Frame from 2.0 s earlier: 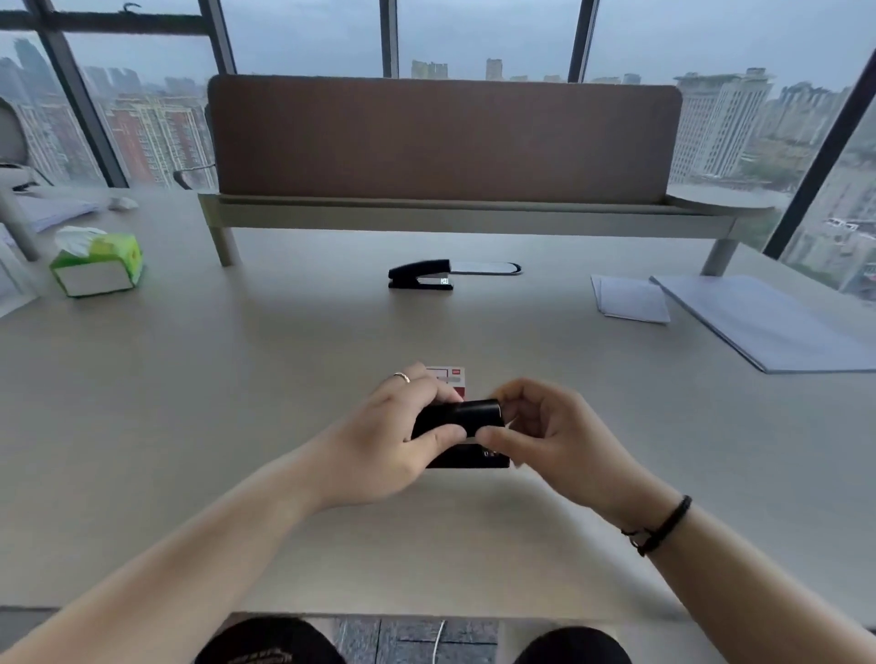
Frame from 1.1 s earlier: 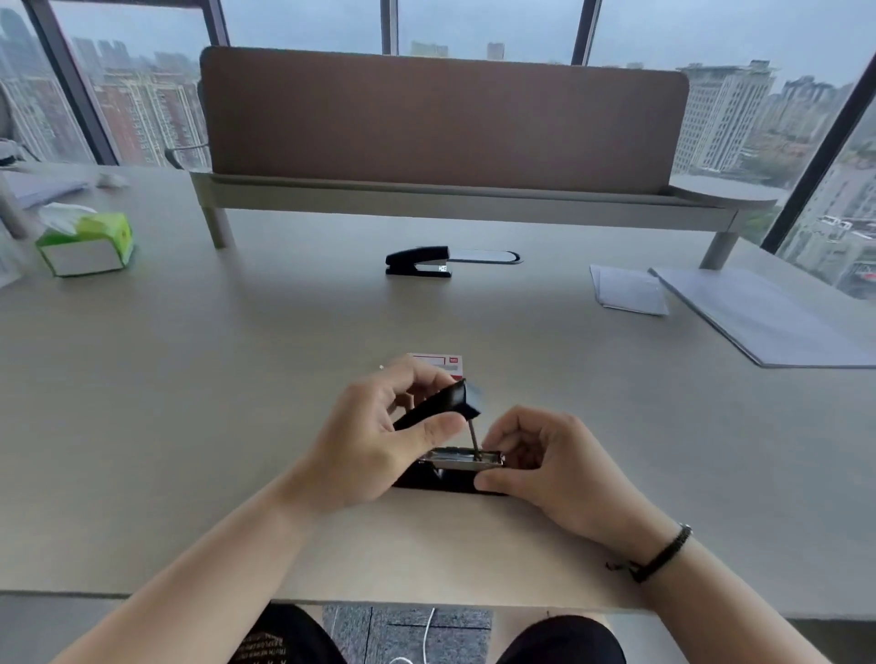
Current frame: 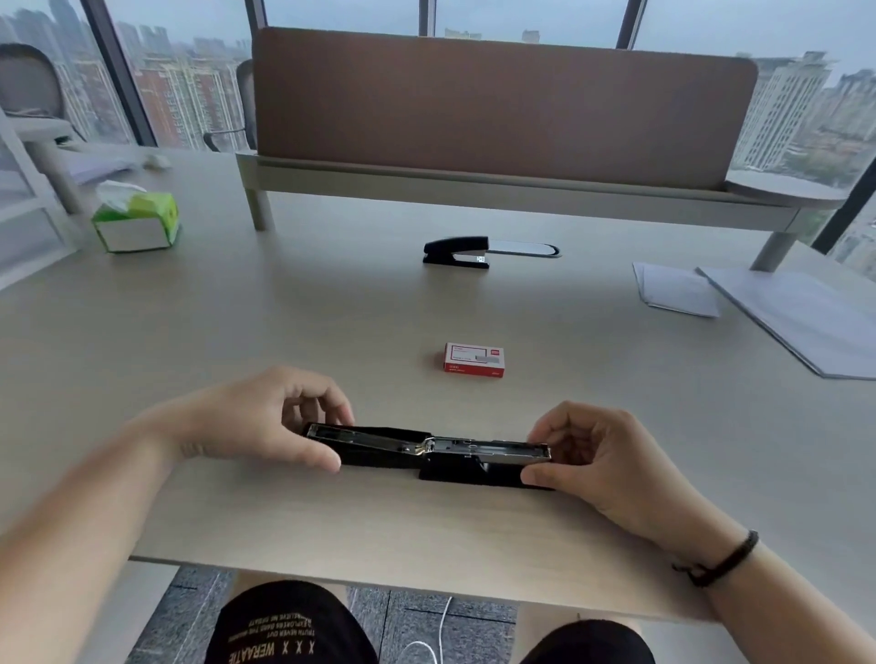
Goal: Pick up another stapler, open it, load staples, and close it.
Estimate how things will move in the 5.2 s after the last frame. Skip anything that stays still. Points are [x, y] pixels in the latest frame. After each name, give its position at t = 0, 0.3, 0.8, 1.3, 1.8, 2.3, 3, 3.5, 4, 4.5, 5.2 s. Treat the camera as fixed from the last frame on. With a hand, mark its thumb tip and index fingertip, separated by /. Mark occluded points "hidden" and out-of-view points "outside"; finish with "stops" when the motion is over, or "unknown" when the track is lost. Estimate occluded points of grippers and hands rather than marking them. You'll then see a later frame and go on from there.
silver strip of staples: hidden hidden hidden hidden hidden hidden hidden [443, 333] [442, 337] [451, 343] [463, 333]
left hand: [338, 469]/[354, 430] [421, 370]/[426, 337] [456, 373]/[462, 336] [459, 375]/[464, 340] [450, 374]/[452, 343] [438, 356]/[433, 351] [444, 352]/[433, 357] [437, 324]/[431, 335] [435, 325]/[432, 337] [443, 329]/[442, 342] [456, 325]/[453, 335]
right hand: [521, 480]/[531, 451] [525, 387]/[532, 368] [477, 378]/[486, 317] [480, 380]/[479, 335] [494, 370]/[493, 338] [495, 370]/[492, 340] [495, 371]/[492, 343] [493, 372]/[492, 343] [493, 372]/[491, 347] [476, 367]/[473, 348] [462, 346]/[471, 340]

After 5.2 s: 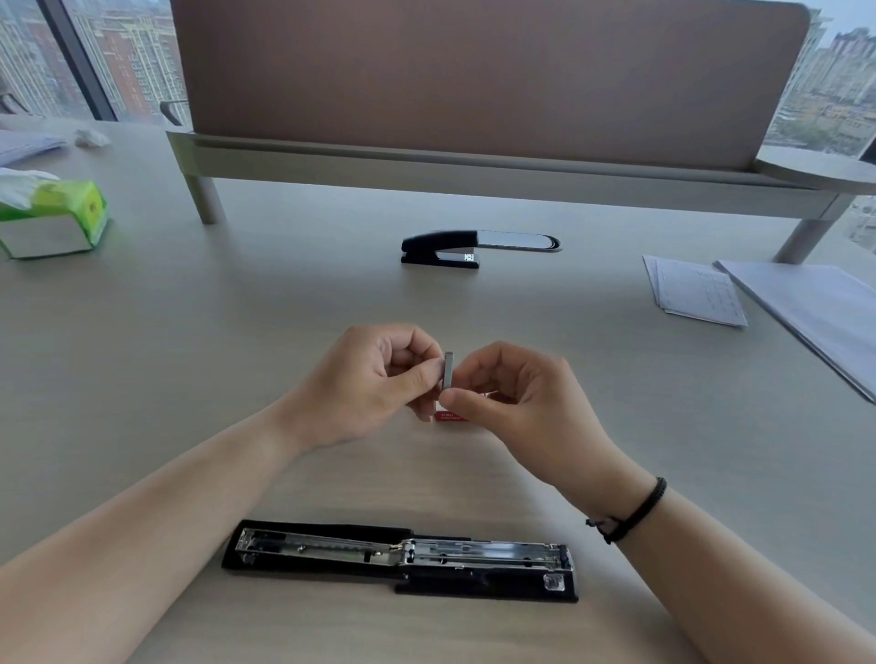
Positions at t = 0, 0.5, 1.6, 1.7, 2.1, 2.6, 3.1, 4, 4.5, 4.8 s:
black stapler: [401, 560] [401, 560] [401, 560] [401, 560] [483, 571] [424, 552] [437, 553] [488, 549] [489, 546] [485, 556]
silver strip of staples: [448, 371] [473, 395] [513, 553] [514, 554] [545, 551] [538, 548] [538, 548] hidden hidden hidden
left hand: [438, 364]/[434, 376] [443, 411]/[456, 361] [501, 571]/[505, 571] [502, 573]/[510, 575] [507, 573]/[547, 568] [409, 598]/[427, 518] [408, 570]/[418, 466] [516, 592]/[523, 531] [519, 579]/[521, 521] [574, 412]/[585, 416]
right hand: [445, 397]/[457, 388] [484, 416]/[483, 407] [530, 576]/[535, 570] [529, 578]/[534, 570] [527, 580]/[532, 545] [518, 584]/[523, 549] [515, 581]/[523, 556] [535, 551]/[529, 547] [544, 545]/[523, 530] [580, 433]/[568, 421]

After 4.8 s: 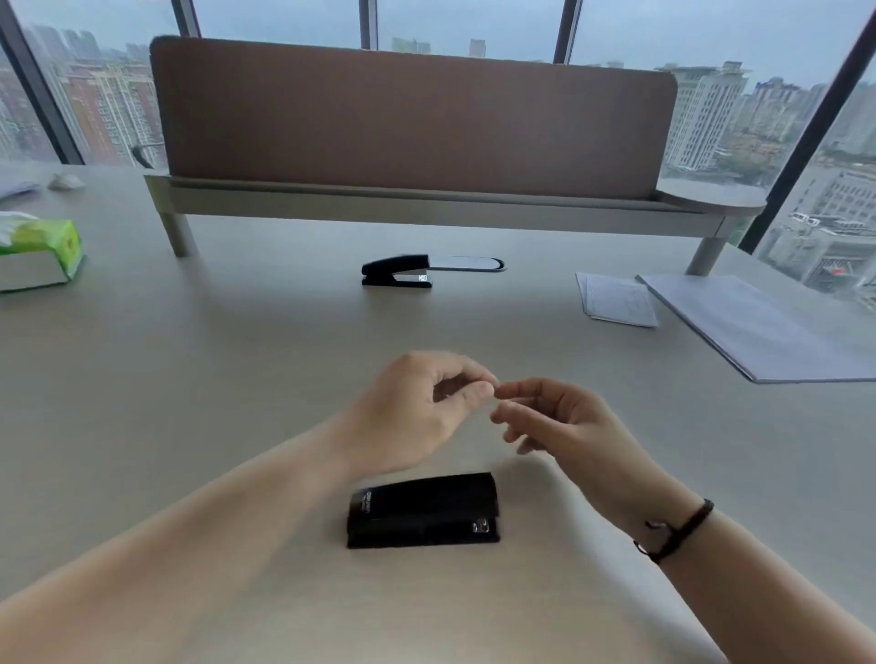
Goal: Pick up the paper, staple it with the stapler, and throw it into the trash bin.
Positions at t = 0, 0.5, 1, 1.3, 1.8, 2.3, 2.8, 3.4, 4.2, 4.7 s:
small white paper with rows of staples: [619, 300] [619, 300] [620, 289] [627, 286] [629, 283] [624, 267] [599, 268] [536, 367] [530, 443] [512, 449]
left hand: [488, 387]/[499, 391] [577, 308]/[584, 310] [582, 284]/[590, 285] [605, 304]/[599, 295] [597, 292]/[590, 294] [587, 283]/[581, 282] [562, 297]/[562, 291] [492, 404]/[503, 385] [511, 430]/[482, 451] [518, 433]/[450, 453]
right hand: [498, 407]/[491, 400] [610, 311]/[615, 305] [612, 314]/[623, 318] [612, 313]/[622, 317] [611, 313]/[623, 304] [610, 306]/[634, 290] [617, 287]/[641, 257] [547, 376]/[531, 373] [530, 460]/[532, 457] [515, 465]/[514, 463]

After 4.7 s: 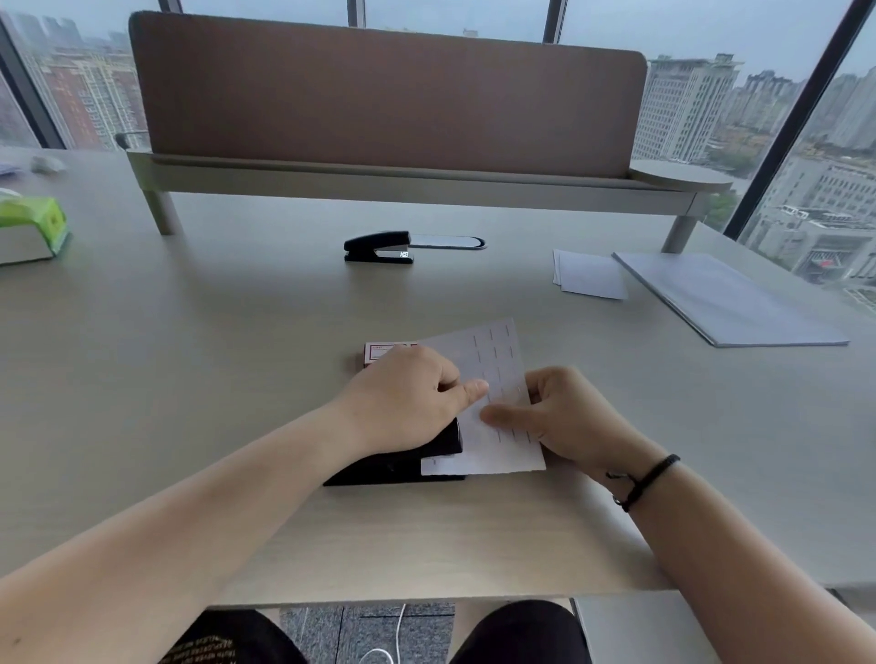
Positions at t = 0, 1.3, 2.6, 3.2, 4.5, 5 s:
small white paper with rows of staples: [479, 398] [478, 399] [505, 325] [435, 304] [417, 327] [420, 343]
left hand: [483, 382]/[418, 399] [481, 388]/[439, 421] [415, 316]/[398, 335] [400, 337]/[401, 338] [384, 307]/[401, 312] [372, 298]/[388, 302]
right hand: [482, 413]/[482, 413] [471, 408]/[480, 417] [515, 343]/[501, 348] [444, 320]/[428, 321] [438, 305]/[440, 296] [449, 321]/[443, 318]

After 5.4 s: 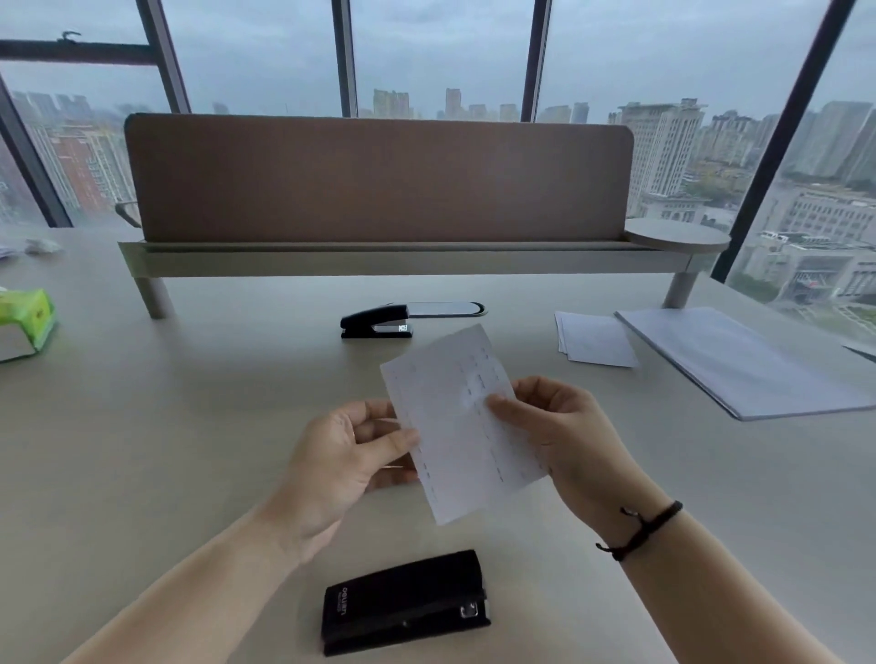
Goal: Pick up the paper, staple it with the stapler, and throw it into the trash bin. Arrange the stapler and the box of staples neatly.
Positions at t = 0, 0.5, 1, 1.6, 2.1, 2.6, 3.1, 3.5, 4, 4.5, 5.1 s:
black stapler: [405, 601] [405, 601] [405, 601] [405, 601] [405, 601] [405, 601] [405, 601] [405, 601] [405, 601] [406, 583] [366, 499]
small white paper with rows of staples: [461, 423] [646, 451] outside outside outside outside hidden hidden hidden hidden hidden
left hand: [418, 438]/[418, 420] [590, 442]/[582, 438] outside outside outside outside outside outside [490, 633]/[483, 613] [373, 632]/[375, 580] [343, 514]/[348, 495]
right hand: [492, 402]/[492, 407] [708, 447]/[706, 449] outside outside outside outside outside outside [493, 611]/[499, 568] [410, 623]/[406, 574] [407, 469]/[408, 434]

